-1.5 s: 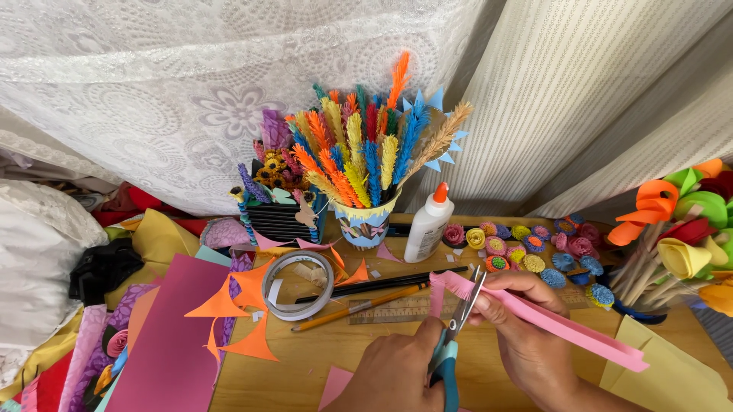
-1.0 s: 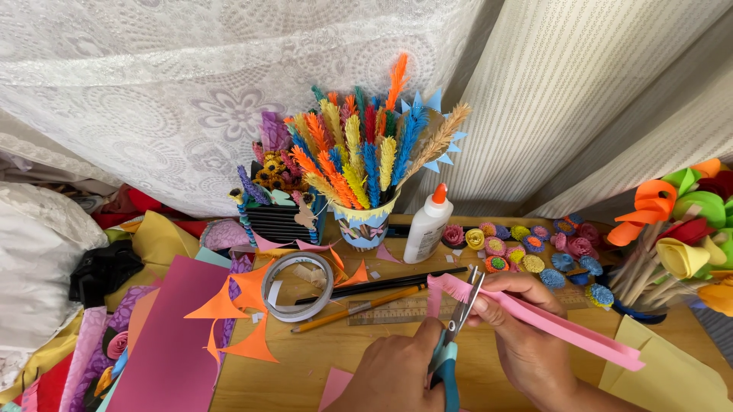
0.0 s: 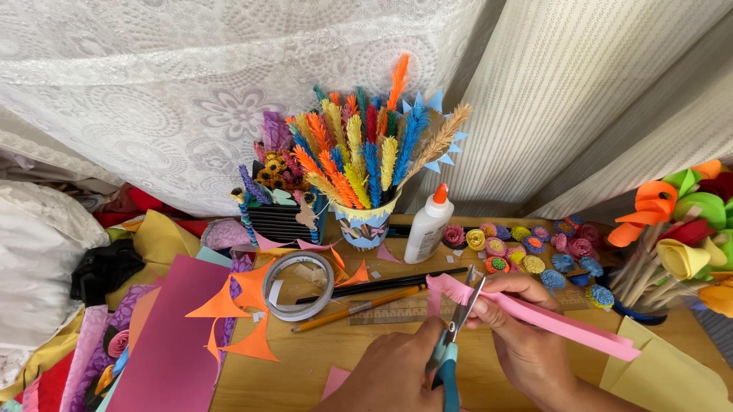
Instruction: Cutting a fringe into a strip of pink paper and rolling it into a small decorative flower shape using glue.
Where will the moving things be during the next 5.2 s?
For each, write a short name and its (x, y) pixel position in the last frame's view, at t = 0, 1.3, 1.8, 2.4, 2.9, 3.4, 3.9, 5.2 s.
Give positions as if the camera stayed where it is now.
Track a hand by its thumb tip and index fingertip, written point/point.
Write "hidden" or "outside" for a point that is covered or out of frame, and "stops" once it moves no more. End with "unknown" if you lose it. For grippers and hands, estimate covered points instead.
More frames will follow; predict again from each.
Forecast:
teal-handled scissors: (451, 334) (452, 336) (452, 335) (451, 334) (453, 335) (453, 338) (453, 335) (428, 362)
folded plain pink paper strip: (557, 324) (556, 327) (556, 324) (557, 328) (558, 328) (556, 325) (556, 324) (568, 301)
fringed pink paper strip: (438, 286) (436, 290) (436, 287) (437, 288) (439, 288) (436, 289) (443, 292) (465, 303)
left hand: (442, 385)/(439, 355) (443, 390)/(442, 354) (441, 387)/(439, 357) (429, 384)/(437, 354) (432, 383)/(437, 358) (459, 399)/(442, 360) (446, 387)/(447, 352) (406, 408)/(403, 356)
right hand: (478, 305)/(485, 291) (477, 308)/(485, 292) (477, 307)/(485, 290) (476, 304)/(485, 290) (478, 309)/(487, 293) (478, 311)/(487, 293) (477, 308)/(485, 294) (500, 281)/(500, 273)

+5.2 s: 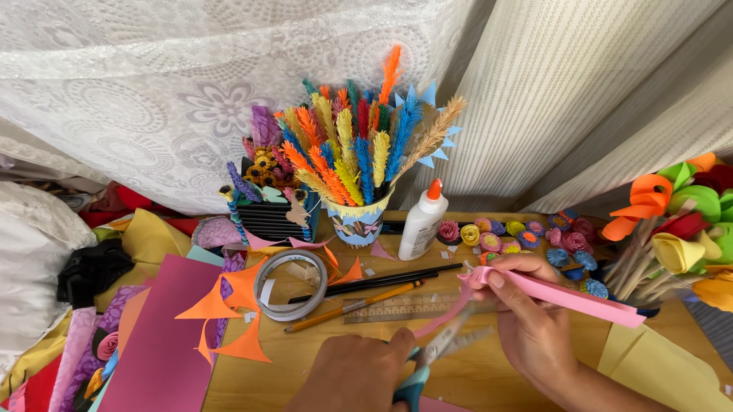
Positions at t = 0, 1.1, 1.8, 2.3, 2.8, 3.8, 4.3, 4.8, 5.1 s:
teal-handled scissors: (424, 359) (420, 400) stops
folded plain pink paper strip: (564, 296) (503, 319) (512, 295) (518, 300) (431, 380) (391, 401) stops
fringed pink paper strip: (460, 300) hidden (427, 320) (431, 331) (377, 305) (380, 315) (384, 316) (390, 322) (398, 323)
left hand: (402, 407)/(398, 353) (419, 336)/(429, 320) (441, 352)/(435, 302) (436, 319)/(428, 332) (388, 273)/(395, 271) (387, 276)/(387, 267) (390, 279)/(390, 269) (398, 286)/(394, 286) (403, 292)/(400, 294)
right hand: (496, 277)/(496, 269) (430, 338)/(430, 335) (448, 308)/(442, 300) (450, 314)/(445, 306) outside/(440, 388) (487, 343)/(458, 325) (550, 350)/(542, 322) (511, 307)/(509, 293) (560, 360)/(547, 346)

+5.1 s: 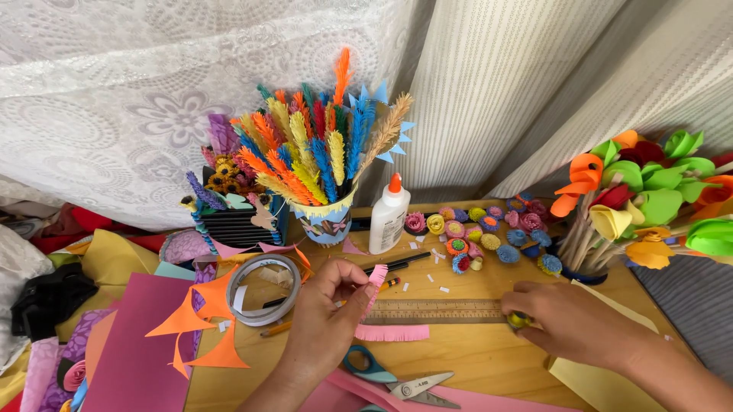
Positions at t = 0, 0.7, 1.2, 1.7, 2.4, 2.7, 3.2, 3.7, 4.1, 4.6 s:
fringed pink paper strip: (366, 315) (383, 320) (393, 333) (399, 337) (410, 344) stops
small pale yellow paper roll: (476, 264) (479, 271) (450, 284) (454, 287) (483, 275) (487, 267) (472, 280) (474, 278) (469, 272) (471, 268)
bright yellow paper flower: (518, 319) hidden hidden hidden hidden hidden (540, 280) hidden hidden hidden
left hand: (372, 285)/(369, 287) (392, 293)/(385, 293) (386, 315)/(394, 288) (439, 303)/(440, 281) (471, 294)/(475, 264) (464, 287)/(485, 272) (470, 280)/(470, 275) (469, 283)/(472, 260) (420, 254)/(415, 239) (399, 240)/(376, 205)
right hand: (524, 334)/(511, 322) (484, 278)/(481, 273) (451, 296)/(453, 281) (460, 302)/(458, 284) (475, 296)/(477, 266) (487, 283)/(481, 259) (479, 289)/(469, 278) (479, 293)/(473, 269) (476, 290)/(468, 261) (474, 289)/(473, 260)

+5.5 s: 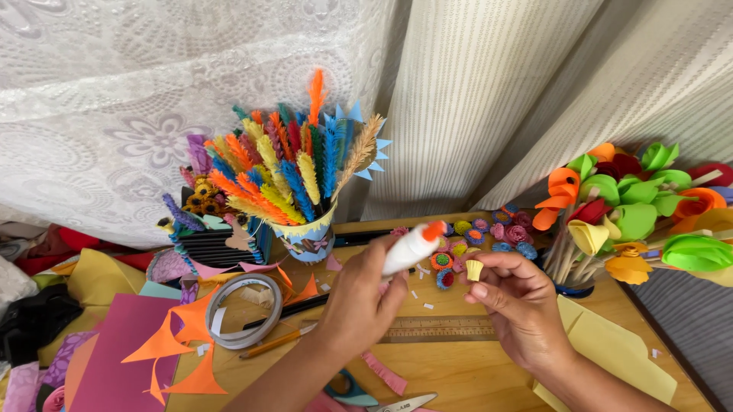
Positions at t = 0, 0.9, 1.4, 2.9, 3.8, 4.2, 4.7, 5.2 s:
small pale yellow paper roll: (474, 270) (489, 266) stops
white glue bottle with orange cap: (408, 251) (439, 270) (437, 270) stops
left hand: (405, 274)/(402, 241) (411, 294)/(422, 257) (409, 293)/(420, 257) (403, 293)/(415, 255) (397, 290)/(412, 256) stops
right hand: (474, 290)/(478, 262) (483, 286)/(495, 259) stops

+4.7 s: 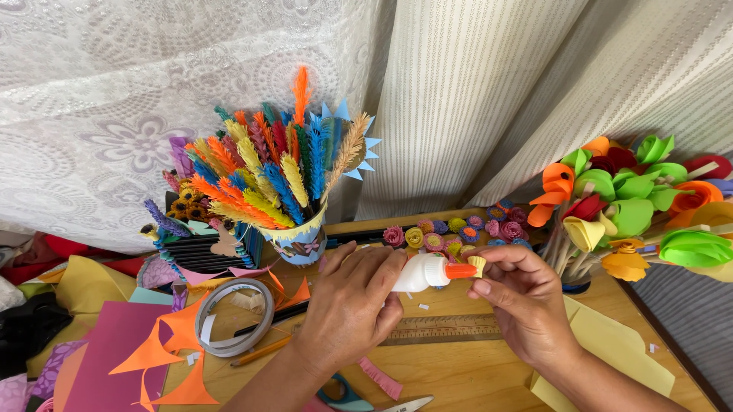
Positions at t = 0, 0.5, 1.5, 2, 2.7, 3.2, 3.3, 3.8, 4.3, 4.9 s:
fringed pink paper strip: (376, 374) (376, 374) (376, 374) (376, 374) (376, 374) (376, 374) (376, 374) (383, 382) (380, 328) (406, 307)
small pale yellow paper roll: (476, 267) (478, 266) (468, 269) (452, 278) (451, 274) (469, 267) (470, 261) (457, 271) (461, 270) (451, 319)
white glue bottle with orange cap: (423, 271) (423, 272) (366, 237) (355, 238) (323, 251) stops
left hand: (388, 293)/(402, 259) (389, 292)/(403, 260) (371, 258)/(364, 226) (363, 257)/(351, 232) (403, 372)/(410, 371) outside (441, 387)/(438, 403) (363, 307)/(370, 306) (396, 299)/(399, 292) (381, 257)/(383, 248)
right hand: (477, 286)/(482, 260) (477, 286)/(484, 259) (468, 289)/(474, 261) (453, 297)/(456, 271) (453, 292)/(455, 265) (470, 286)/(474, 259) (469, 282)/(472, 257) (459, 289)/(461, 264) (463, 288)/(464, 263) (460, 335)/(450, 311)

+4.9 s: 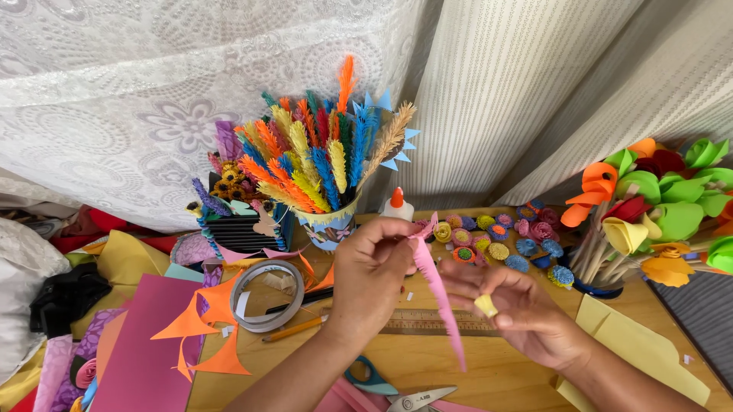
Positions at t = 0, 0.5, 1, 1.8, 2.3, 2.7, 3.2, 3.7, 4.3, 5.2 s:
fringed pink paper strip: (440, 292) (432, 258) (413, 269) (427, 299) (464, 344) (494, 329) (429, 298) (444, 289) (456, 293) (456, 296)
small pale yellow paper roll: (486, 306) (507, 315) (506, 319) (497, 345) (507, 342) (512, 318) (505, 314) (487, 291) (476, 285) (469, 286)
left hand: (417, 242)/(419, 234) (391, 222)/(391, 214) (394, 226)/(396, 225) (401, 238)/(401, 245) (433, 275)/(443, 266) (463, 311)/(466, 309) (443, 288)/(432, 286) (448, 290)/(447, 288) (457, 289)/(452, 293) (460, 294)/(450, 293)
right hand: (495, 321)/(484, 298) (519, 333)/(501, 309) (520, 334)/(501, 311) (512, 356)/(491, 335) (521, 352)/(497, 329) (528, 332)/(505, 308) (519, 329)/(498, 306) (496, 308)/(487, 275) (481, 307)/(481, 276) (480, 306)/(470, 274)

